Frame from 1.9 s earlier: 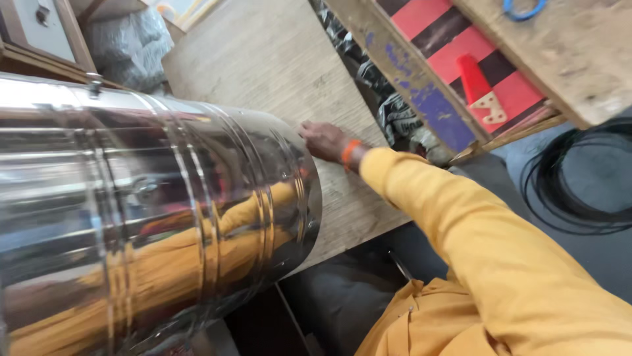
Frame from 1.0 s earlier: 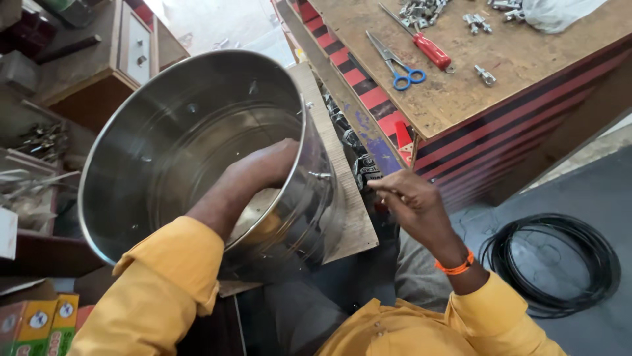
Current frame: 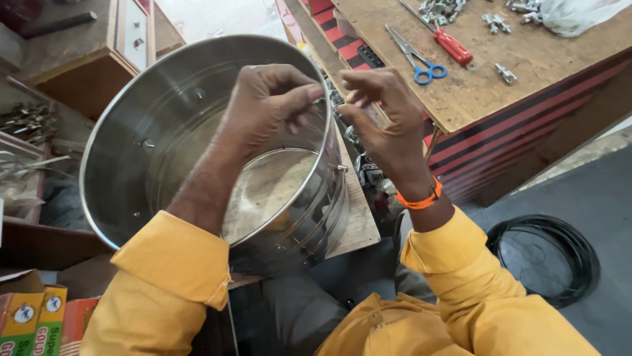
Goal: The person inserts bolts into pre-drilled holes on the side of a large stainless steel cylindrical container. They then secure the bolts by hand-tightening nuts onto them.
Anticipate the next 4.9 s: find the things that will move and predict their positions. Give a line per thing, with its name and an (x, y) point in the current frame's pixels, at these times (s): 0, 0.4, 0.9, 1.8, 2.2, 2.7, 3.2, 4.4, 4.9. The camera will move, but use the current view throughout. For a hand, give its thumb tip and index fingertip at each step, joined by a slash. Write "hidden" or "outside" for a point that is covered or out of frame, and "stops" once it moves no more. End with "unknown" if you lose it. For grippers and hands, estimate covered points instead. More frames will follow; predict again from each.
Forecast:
chrome lug bolt: (339, 168) (327, 171) (338, 176) (335, 168) (340, 174) (338, 176) (337, 182) stops
left hand: (316, 100)/(317, 99) (307, 165)/(306, 157) (317, 176)/(311, 165) (323, 170)/(322, 157) (325, 171)/(326, 159) (330, 174)/(329, 163) (327, 183)/(328, 167) (321, 184)/(329, 171) (324, 183)/(322, 172)
right hand: (345, 111)/(353, 87) (341, 183)/(341, 167) (346, 179)/(347, 172) (344, 174)/(344, 171) (346, 183)/(349, 172) (343, 171)/(353, 190) (344, 189)/(355, 190) (345, 193)/(348, 179) (344, 192)/(343, 175)

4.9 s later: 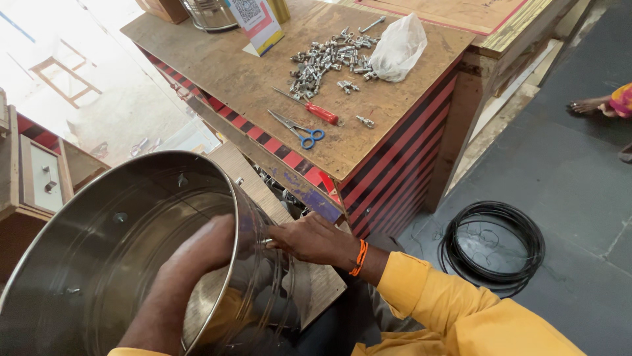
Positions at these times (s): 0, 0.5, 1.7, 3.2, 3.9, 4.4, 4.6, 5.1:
right hand: (270, 246)/(265, 232) (268, 248)/(265, 231) (266, 239)/(277, 244) (264, 238)/(275, 235) (264, 246)/(273, 230) (265, 245)/(276, 235) (262, 246)/(277, 243) (264, 248)/(271, 232)

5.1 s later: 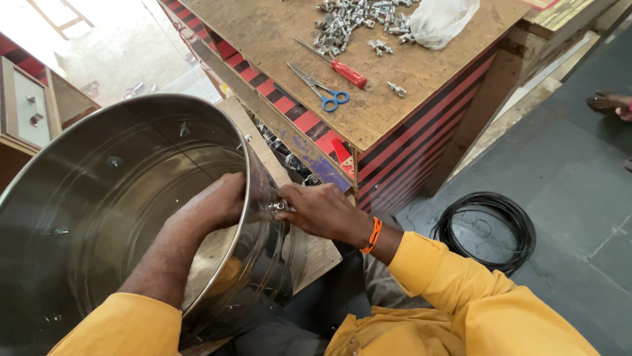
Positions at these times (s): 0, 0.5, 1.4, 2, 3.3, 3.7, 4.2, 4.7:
chrome lug bolt: (278, 206) (271, 210) (272, 206) (269, 203) (250, 149) stops
chrome lug bolt: (397, 89) (397, 89) (397, 89) (397, 89) (397, 89) (397, 89) (398, 85) (349, 266)
left hand: (266, 213)/(261, 194) (263, 206)/(263, 192) (270, 210)/(263, 193) (258, 203)/(256, 192) (213, 190)/(202, 187) outside/(109, 344) (211, 268)/(185, 282) (348, 296)/(333, 269)
right hand: (279, 217)/(285, 201) (275, 215)/(288, 207) (274, 210)/(289, 211) (278, 213)/(282, 197) (316, 207)/(319, 202) (401, 138)/(401, 137) (400, 91)/(410, 82) (360, 264)/(358, 260)

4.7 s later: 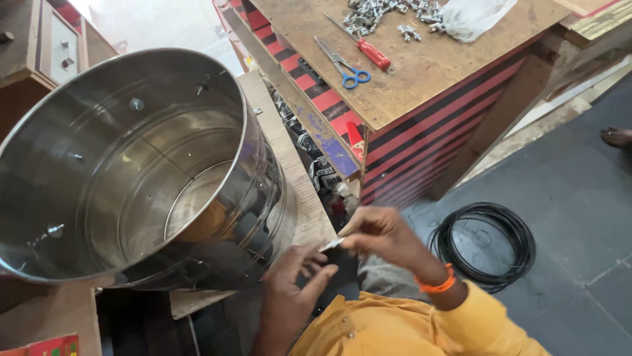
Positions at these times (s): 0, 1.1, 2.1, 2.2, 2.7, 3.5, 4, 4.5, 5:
chrome lug bolt: (334, 243) (327, 268) (325, 262) (324, 266) (322, 261) (327, 256) (322, 260) stops
left hand: (328, 269)/(317, 241) (327, 273)/(321, 264) (322, 272)/(318, 263) (322, 271)/(319, 263) (322, 268)/(319, 261) (323, 263)/(321, 258) (322, 262)/(319, 260) (318, 262)/(315, 258) (317, 258)/(322, 261)
right hand: (345, 241)/(343, 237) (330, 263)/(330, 261) (328, 263)/(327, 255) (328, 266)/(326, 262) (332, 265)/(331, 260) (334, 258)/(329, 240) (330, 259)/(327, 257) (325, 266)/(323, 261) (330, 260)/(324, 254)

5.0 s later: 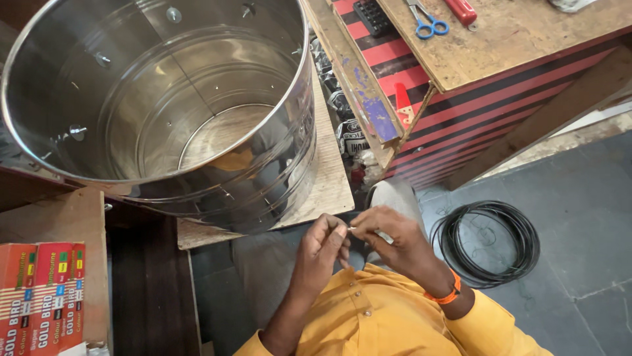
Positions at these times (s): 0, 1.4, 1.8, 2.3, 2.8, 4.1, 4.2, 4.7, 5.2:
chrome lug bolt: (351, 228) (351, 234) (354, 235) (358, 233) (351, 236) (393, 206) (408, 199) hidden hidden
left hand: (345, 230)/(348, 234) (343, 229)/(345, 245) (345, 230)/(346, 241) (351, 234)/(348, 240) (348, 230)/(350, 244) (338, 229)/(344, 235) (337, 228)/(344, 235) (335, 240)/(339, 250) (316, 247)/(320, 256)
right hand: (362, 236)/(357, 228) (354, 239)/(350, 234) (356, 240)/(353, 234) (362, 239)/(354, 226) (366, 233)/(361, 235) (391, 215)/(379, 210) (404, 207)/(395, 203) unknown

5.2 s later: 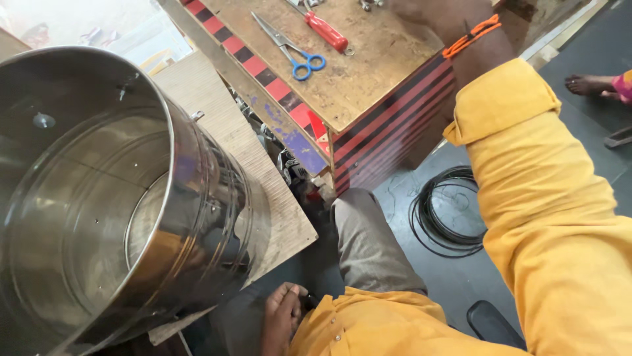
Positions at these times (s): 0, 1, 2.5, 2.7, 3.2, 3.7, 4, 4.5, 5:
chrome lug bolt: hidden hidden (312, 274) (309, 272) (311, 268) (309, 268) (308, 254) (317, 260) (314, 262)
left hand: (295, 288)/(303, 294) (296, 300)/(302, 304) (302, 275)/(305, 279) (300, 272)/(302, 277) (296, 272)/(300, 275) (296, 266)/(298, 271) (294, 264)/(299, 268) (297, 262)/(301, 265) (297, 263)/(298, 261)
right hand: (400, 14)/(400, 17) (407, 27)/(411, 23) (324, 281)/(317, 271) (324, 287)/(319, 278) (320, 276)/(316, 267) (316, 271)/(311, 264) (322, 256)/(316, 249) (331, 255)/(325, 251) (327, 263)/(321, 257)

